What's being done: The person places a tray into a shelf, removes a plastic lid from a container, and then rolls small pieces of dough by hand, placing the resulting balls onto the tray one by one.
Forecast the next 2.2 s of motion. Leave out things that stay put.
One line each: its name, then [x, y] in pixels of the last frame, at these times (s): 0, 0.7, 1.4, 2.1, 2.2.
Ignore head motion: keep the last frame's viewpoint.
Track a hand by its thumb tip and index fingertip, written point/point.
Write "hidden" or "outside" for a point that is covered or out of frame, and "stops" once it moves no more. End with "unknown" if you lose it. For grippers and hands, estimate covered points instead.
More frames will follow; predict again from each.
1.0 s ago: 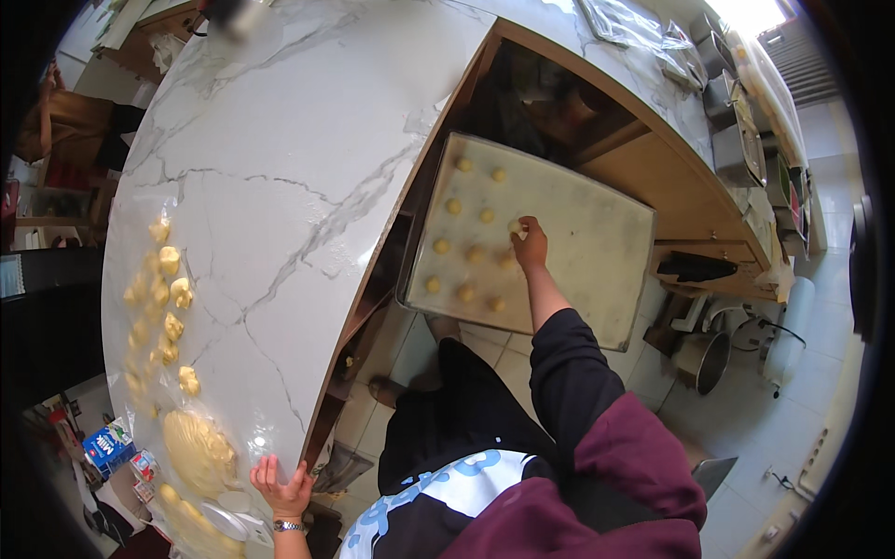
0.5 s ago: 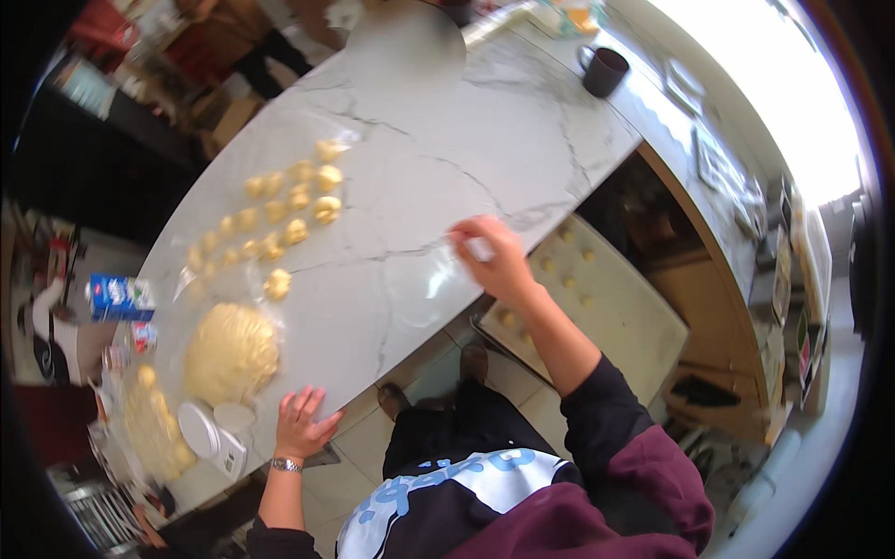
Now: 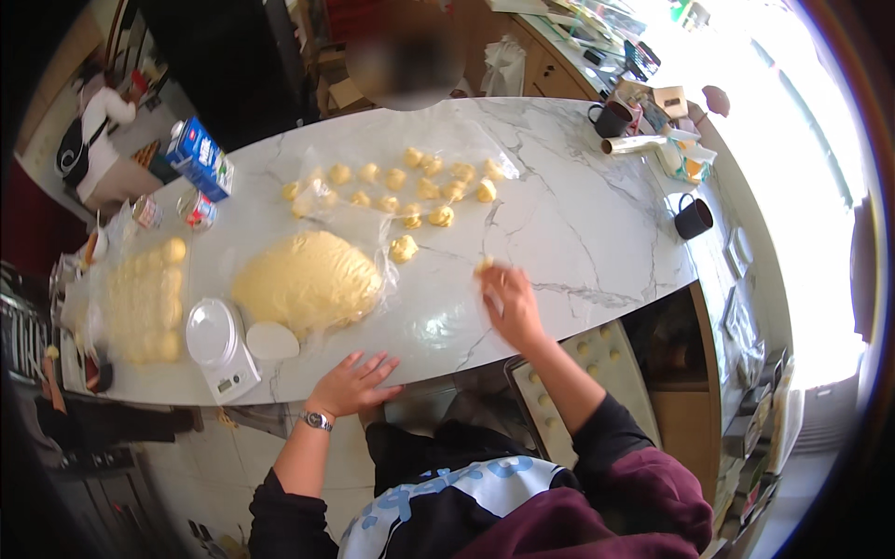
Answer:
right hand: [482, 298]/[478, 280] [466, 274]/[470, 265] [475, 274]/[482, 270] [487, 274]/[493, 270] [478, 273]/[482, 267]

